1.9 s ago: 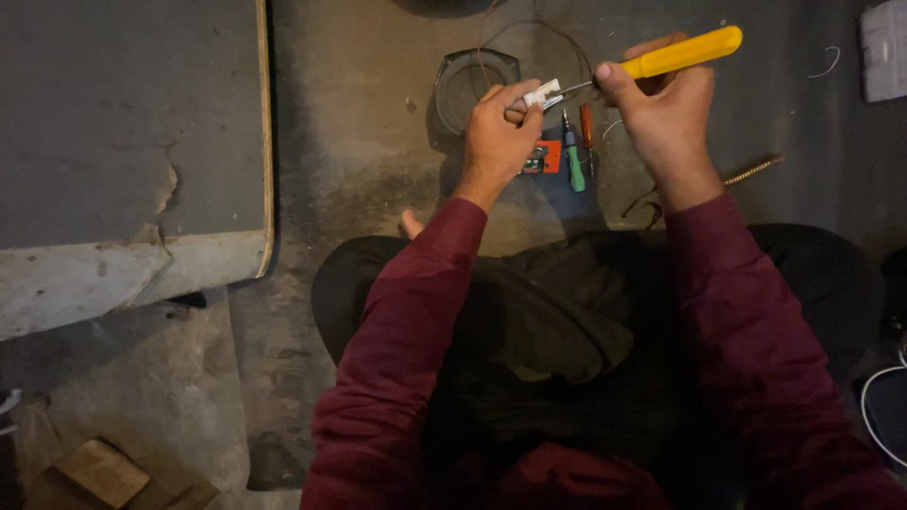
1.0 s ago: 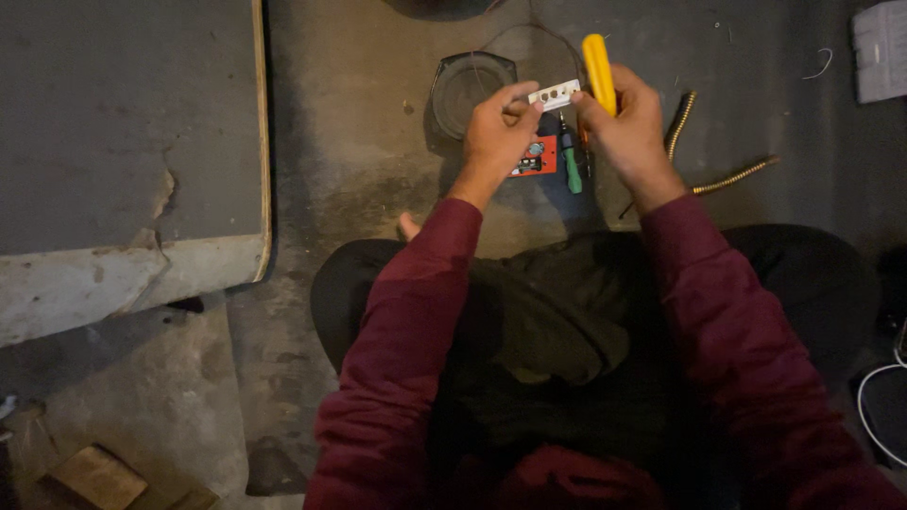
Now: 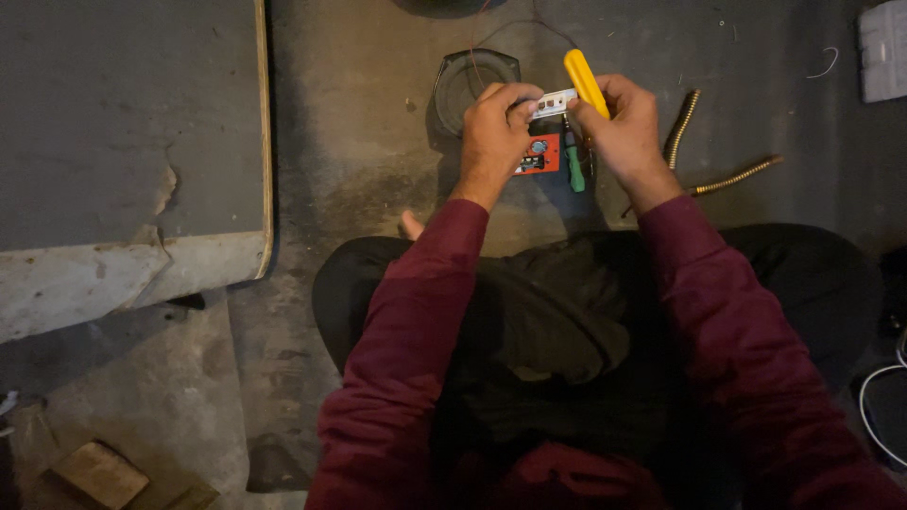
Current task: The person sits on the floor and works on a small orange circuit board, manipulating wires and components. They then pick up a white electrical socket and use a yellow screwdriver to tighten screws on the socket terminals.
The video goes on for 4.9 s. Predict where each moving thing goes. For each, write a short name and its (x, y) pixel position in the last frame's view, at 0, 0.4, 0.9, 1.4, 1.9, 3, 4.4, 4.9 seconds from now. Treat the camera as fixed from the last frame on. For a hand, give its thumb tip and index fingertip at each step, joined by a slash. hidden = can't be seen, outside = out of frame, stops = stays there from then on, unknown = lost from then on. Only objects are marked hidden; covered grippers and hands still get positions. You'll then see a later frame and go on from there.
white electrical socket: (554, 103) (552, 105) (553, 106) (549, 110) (546, 115) (546, 111) (566, 86) (562, 91)
orange circuit board: (533, 156) (533, 156) (533, 156) (533, 156) (533, 156) (533, 156) (538, 134) (538, 135)

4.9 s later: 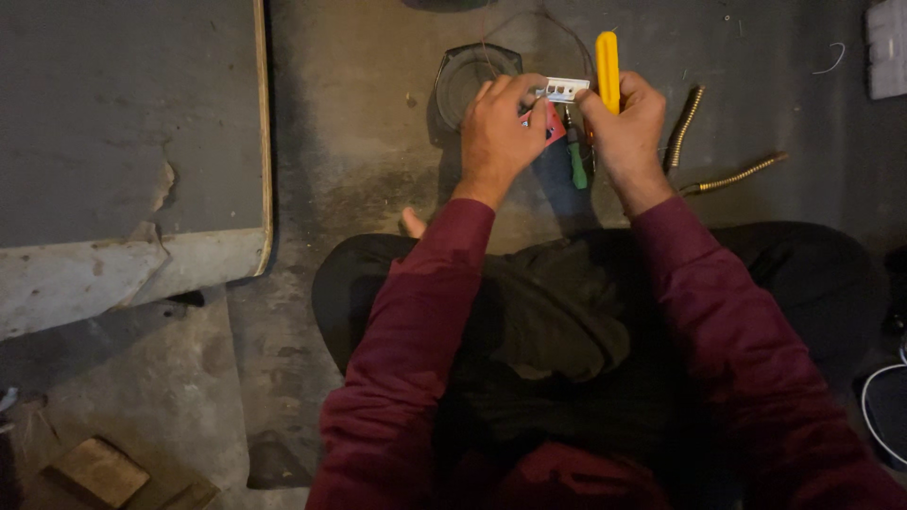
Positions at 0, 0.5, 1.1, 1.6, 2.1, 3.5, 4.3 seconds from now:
yellow-handled screwdriver: (609, 96) (604, 98) (612, 97) (604, 101) (606, 98) (642, 75) (622, 109)
white electrical socket: (564, 89) (560, 91) (565, 87) (559, 91) (560, 92) (560, 90) (542, 76)
left hand: (542, 103)/(542, 81) (540, 99)/(541, 81) (540, 99)/(534, 93) (539, 99)/(530, 104) (539, 100)/(539, 69) (540, 97)/(545, 78) (522, 87)/(525, 71)
right hand: (583, 91)/(591, 93) (577, 94)/(586, 93) (584, 90)/(593, 92) (577, 96)/(589, 92) (577, 97)/(589, 94) (634, 52)/(616, 67) (595, 94)/(590, 86)

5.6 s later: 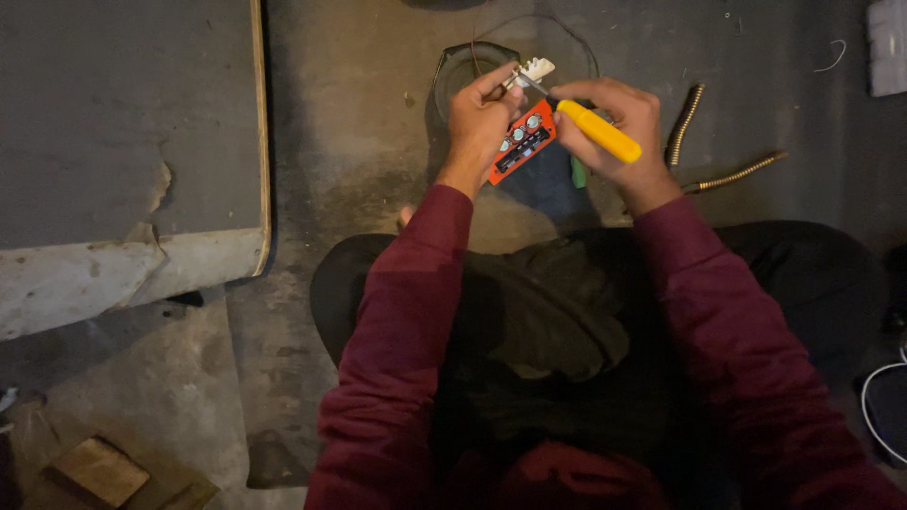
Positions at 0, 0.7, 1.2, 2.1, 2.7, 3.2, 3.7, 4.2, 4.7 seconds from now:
yellow-handled screwdriver: (578, 116) (582, 114) (596, 110) (609, 105) (608, 105) (612, 107) (609, 111) (669, 94) (611, 87)
white electrical socket: (531, 72) (531, 78) (534, 80) (538, 85) (536, 85) (534, 94) (535, 93) (544, 91) (554, 97)
left hand: (518, 89)/(514, 64) (517, 91)/(516, 59) (527, 93)/(524, 63) (535, 94)/(531, 70) (534, 94)/(531, 71) (530, 103)/(533, 77) (533, 103)/(532, 79) (538, 97)/(535, 70) (547, 109)/(550, 80)
right hand: (559, 117)/(559, 91) (559, 113)/(559, 89) (557, 105)/(562, 82) (568, 100)/(567, 84) (567, 103)/(565, 85) (570, 108)/(566, 89) (566, 109)/(565, 88) (628, 60)/(629, 81) (577, 80)/(566, 88)

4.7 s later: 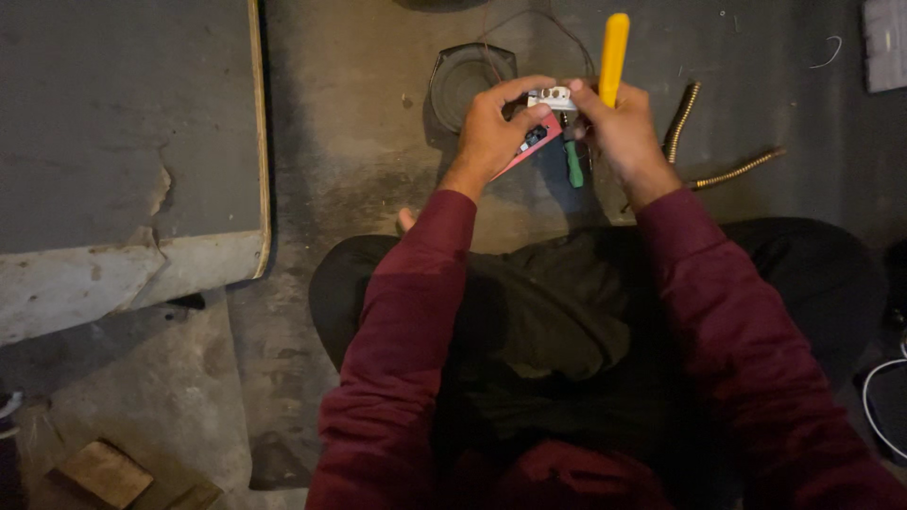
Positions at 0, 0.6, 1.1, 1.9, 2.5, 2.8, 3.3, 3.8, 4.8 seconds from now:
yellow-handled screwdriver: (609, 88) (613, 85) (602, 87) (594, 93) (584, 97) (589, 95) (581, 101) (582, 99) (591, 94)
left hand: (546, 111)/(549, 81) (532, 106)/(535, 81) (537, 103)/(526, 102) (527, 101)/(528, 94) (528, 103)/(533, 91) (531, 102)/(536, 84) (518, 107)/(523, 98) (528, 112)/(532, 102) (531, 111)/(536, 90)
right hand: (576, 82)/(565, 90) (584, 81)/(581, 93) (574, 83)/(574, 97) (568, 93)/(575, 97) (562, 96)/(580, 91) (565, 98)/(572, 98) (558, 106)/(580, 100) (563, 100)/(580, 101) (565, 96)/(578, 116)

